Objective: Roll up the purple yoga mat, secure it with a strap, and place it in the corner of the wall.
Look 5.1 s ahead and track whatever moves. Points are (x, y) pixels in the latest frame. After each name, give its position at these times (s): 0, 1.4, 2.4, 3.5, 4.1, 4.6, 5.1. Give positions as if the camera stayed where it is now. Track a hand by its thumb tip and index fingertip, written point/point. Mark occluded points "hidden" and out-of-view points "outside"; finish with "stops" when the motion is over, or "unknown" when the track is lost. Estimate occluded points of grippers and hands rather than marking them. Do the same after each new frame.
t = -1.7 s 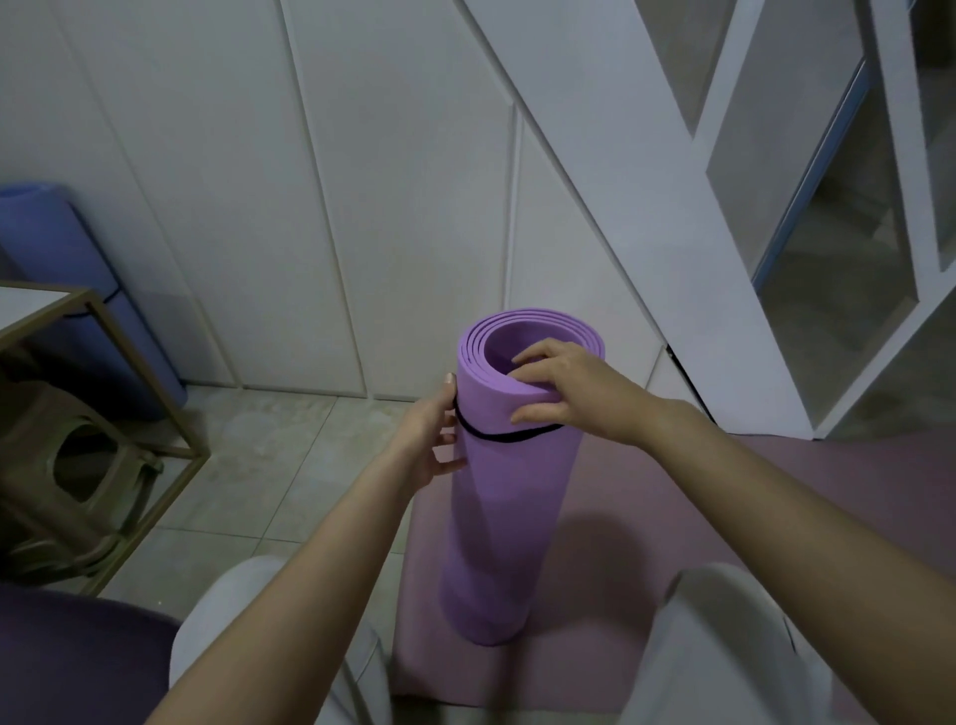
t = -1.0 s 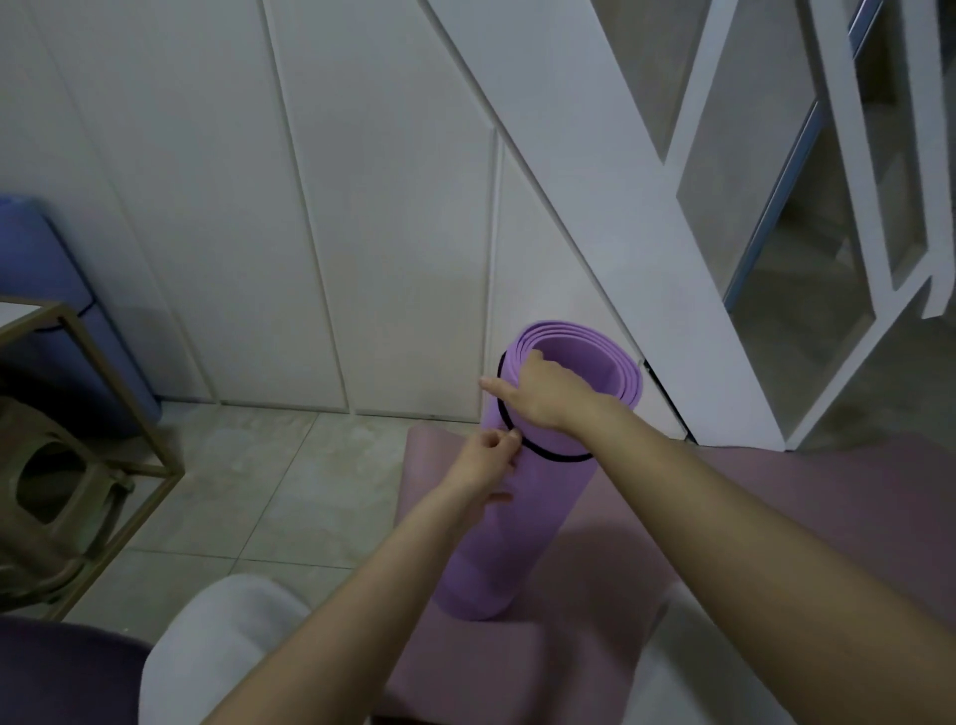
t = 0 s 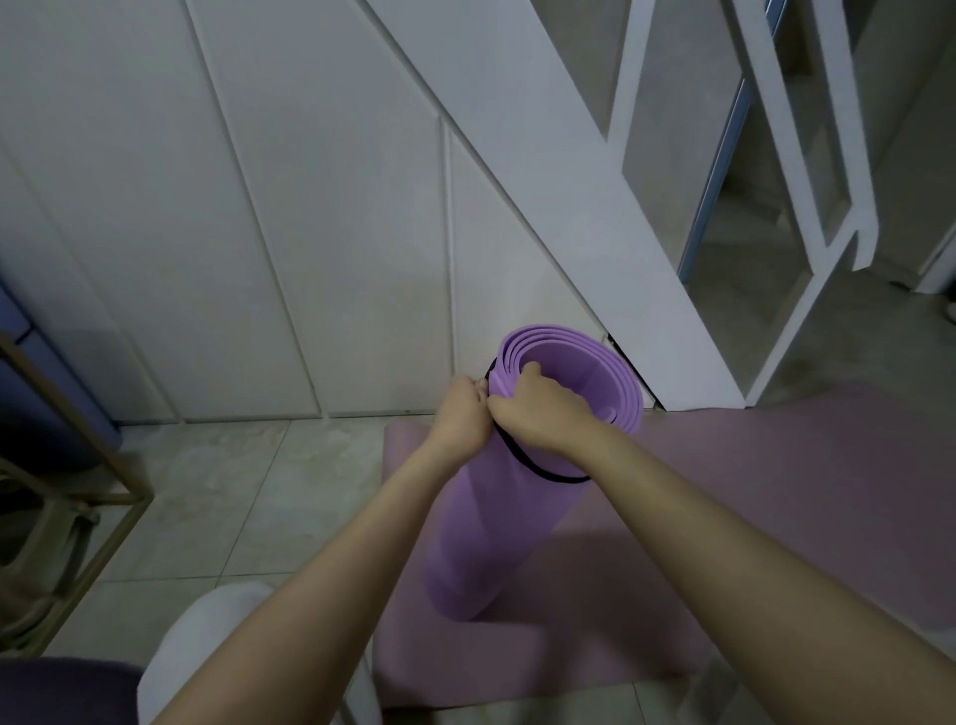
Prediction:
purple yoga mat: (517, 481) (502, 454) (498, 449) (532, 462) (556, 476) (564, 489) (545, 416)
black elastic strap: (529, 465) (504, 441) (507, 430) (534, 465) (572, 491) (559, 515) (537, 438)
left hand: (482, 399)/(486, 403) (480, 417)/(466, 410) (488, 377)/(510, 354) (481, 396)/(484, 401) (505, 423)/(504, 427) (477, 482)/(477, 468) (506, 418)/(496, 419)
right hand: (490, 390)/(518, 384) (555, 387)/(506, 369) (531, 411)/(528, 390) (509, 381)/(525, 402) (545, 374)/(578, 396) (555, 401)/(590, 402) (576, 371)/(542, 353)

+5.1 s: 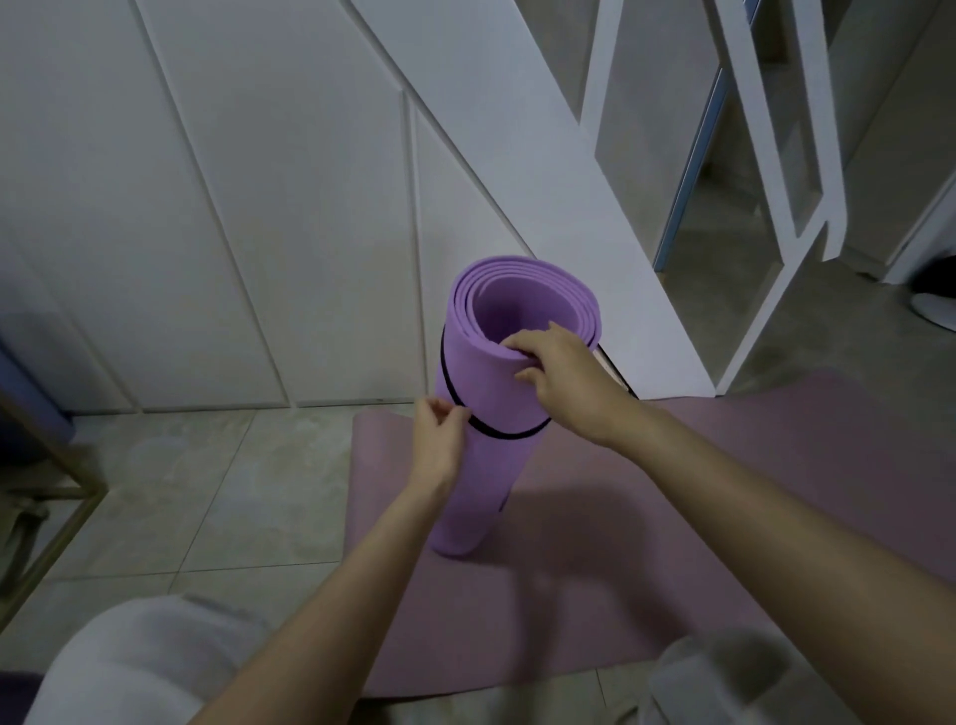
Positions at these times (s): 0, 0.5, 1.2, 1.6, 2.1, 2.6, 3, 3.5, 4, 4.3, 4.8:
purple yoga mat: (500, 411) (528, 436) (540, 450) (535, 460) (516, 452) (551, 469) (537, 468) (524, 468) (522, 484) (534, 485) (512, 488)
black elastic strap: (493, 433) (522, 466) (523, 491) (510, 506) (513, 482) (541, 506) (516, 511) (523, 489) (525, 504) (537, 505) (515, 507)
left hand: (463, 412)/(452, 413) (485, 386)/(491, 403) (459, 457)/(462, 441) (467, 478)/(462, 476) (484, 394)/(480, 414) (511, 427)/(510, 438) (467, 459)/(466, 462) (480, 424)/(483, 434) (486, 422)/(489, 441) (514, 425)/(502, 442) (505, 401)/(507, 414)
right hand: (533, 364)/(498, 345) (501, 405)/(515, 381) (524, 400)/(537, 386) (528, 437)/(539, 419) (590, 438)/(584, 420) (554, 383)/(590, 413) (546, 409)/(576, 408) (587, 427)/(573, 408) (573, 444)/(568, 419) (537, 409)/(577, 409) (535, 364)/(531, 397)

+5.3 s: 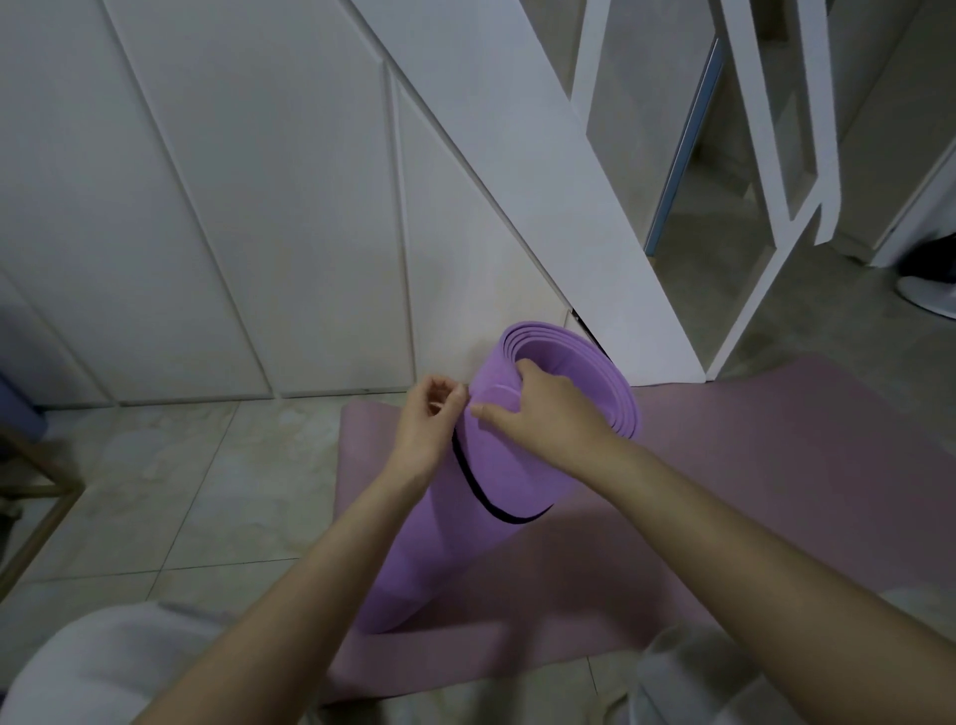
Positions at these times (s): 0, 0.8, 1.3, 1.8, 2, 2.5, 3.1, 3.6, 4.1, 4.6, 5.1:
purple yoga mat: (490, 481) (487, 453) (493, 404) (500, 404) (521, 412) (550, 416) (545, 426) (513, 417) (502, 411) (536, 420) (519, 428)
black elastic strap: (487, 505) (480, 478) (483, 447) (491, 455) (503, 459) (530, 460) (527, 468) (484, 488) (489, 458) (515, 474) (495, 485)
left hand: (463, 386)/(460, 399) (424, 466)/(423, 457) (448, 427)/(445, 443) (441, 394)/(449, 395) (468, 399)/(479, 411) (502, 401)/(505, 421) (491, 432)/(487, 435) (449, 475)/(446, 478) (455, 394)/(456, 412) (479, 426)/(481, 438) (461, 462)/(460, 472)
right hand: (469, 398)/(512, 391) (500, 383)/(509, 352) (521, 371)/(513, 338) (558, 401)/(525, 379) (502, 383)/(517, 354) (531, 362)/(563, 355) (532, 379)/(553, 362) (503, 413)/(522, 398) (555, 393)/(544, 381) (548, 354)/(566, 341) (543, 378)/(549, 360)

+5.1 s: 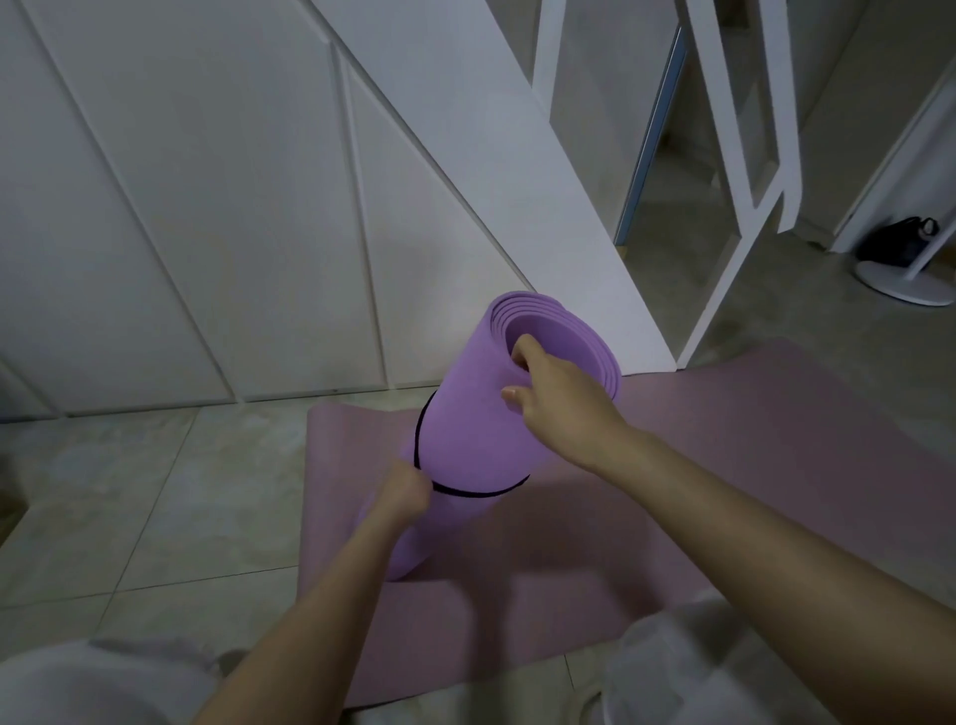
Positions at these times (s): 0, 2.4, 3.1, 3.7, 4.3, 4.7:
purple yoga mat: (478, 437) (462, 490) (433, 457) (433, 444) (449, 445) (475, 450)
black elastic strap: (460, 492) (459, 523) (443, 522) (445, 514) (447, 524) (462, 531)
left hand: (425, 469)/(423, 481) (391, 502)/(396, 510) (376, 461)/(385, 459) (380, 469)/(395, 481) (390, 488)/(395, 500) (417, 456)/(423, 482)
right hand: (502, 383)/(508, 363) (487, 397)/(499, 370) (520, 385)/(478, 384) (413, 399)/(446, 377) (465, 414)/(481, 386) (500, 399)/(480, 367)

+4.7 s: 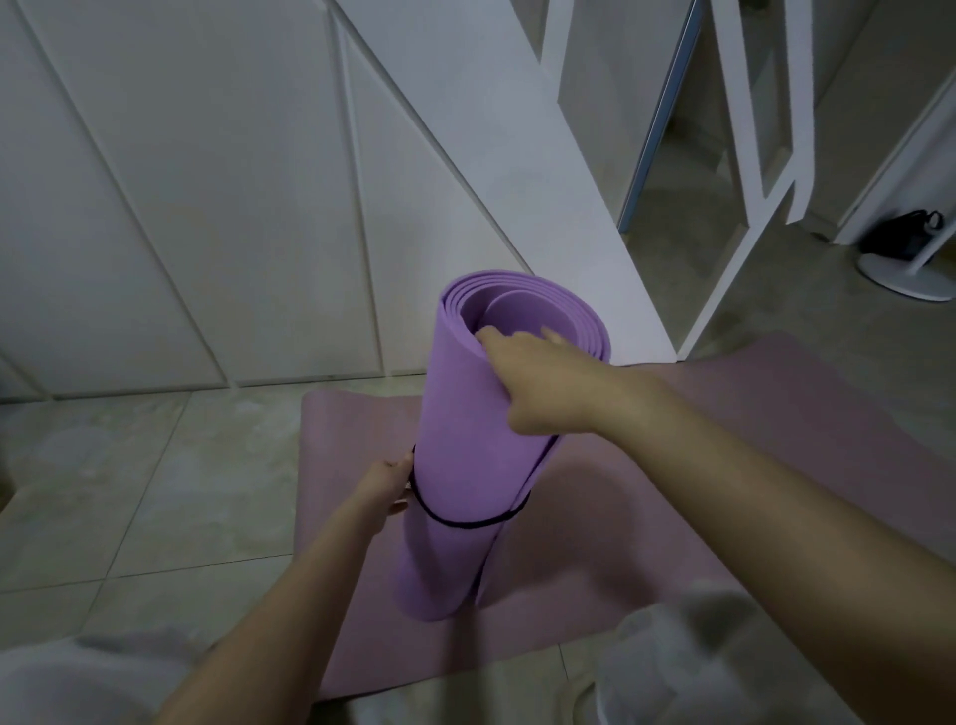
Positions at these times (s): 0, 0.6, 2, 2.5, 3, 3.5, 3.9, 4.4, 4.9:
purple yoga mat: (478, 448) (492, 465) outside outside outside outside outside outside outside
black elastic strap: (460, 525) (478, 528) outside stops
left hand: (416, 449)/(421, 476) (420, 474)/(429, 476) outside outside outside outside outside outside outside
right hand: (505, 396)/(484, 362) (493, 375)/(489, 335) outside outside outside outside outside outside outside

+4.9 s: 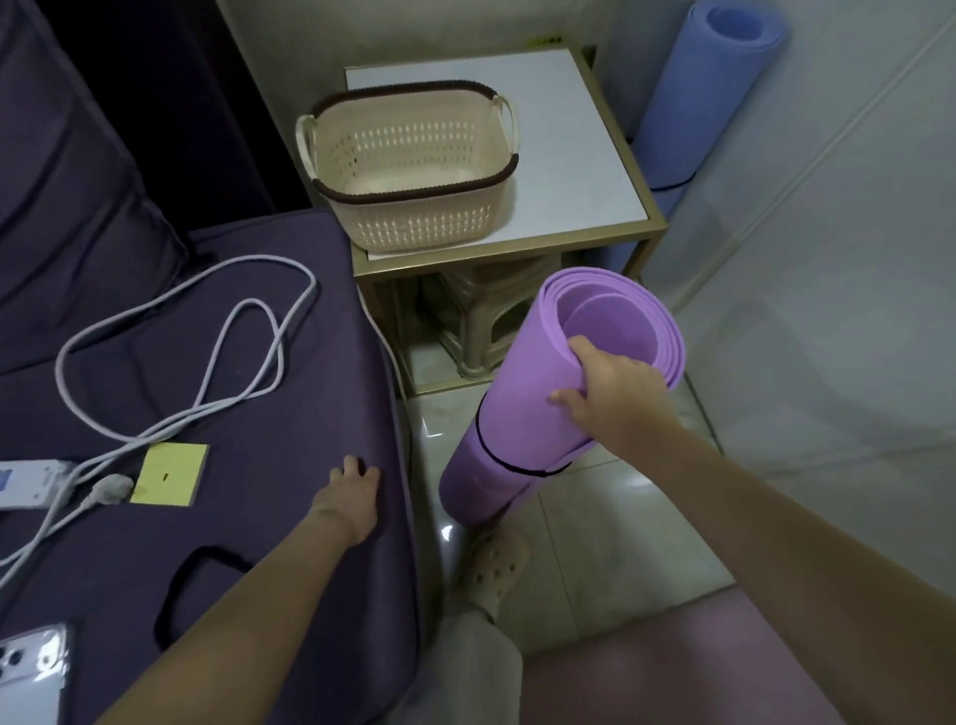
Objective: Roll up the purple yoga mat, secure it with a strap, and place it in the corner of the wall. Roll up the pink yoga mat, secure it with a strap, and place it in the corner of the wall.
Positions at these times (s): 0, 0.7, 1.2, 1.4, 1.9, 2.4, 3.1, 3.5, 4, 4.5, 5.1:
purple yoga mat: (538, 411) (689, 371) (696, 302) (684, 281) (680, 277) (673, 271) (628, 216) stops
pink yoga mat: (665, 670) (665, 670) (665, 670) (665, 670) (665, 670) (665, 670) (665, 670) (665, 670) outside outside outside
left hand: (368, 497)/(373, 472) (596, 233)/(617, 215) (632, 198)/(640, 171) (637, 200)/(639, 173) (637, 199)/(641, 169) (636, 200)/(641, 171) (681, 333)/(694, 289) (646, 551)/(649, 533) (642, 644)/(632, 628) (694, 674)/(679, 659) outside
right hand: (548, 378)/(565, 338) (773, 246)/(796, 214) (779, 185)/(784, 156) (760, 149)/(772, 119) (779, 196)/(777, 160) (781, 164)/(802, 116) (811, 483)/(817, 433) (791, 675)/(788, 629) (707, 692)/(703, 652) (725, 680)/(734, 659) outside

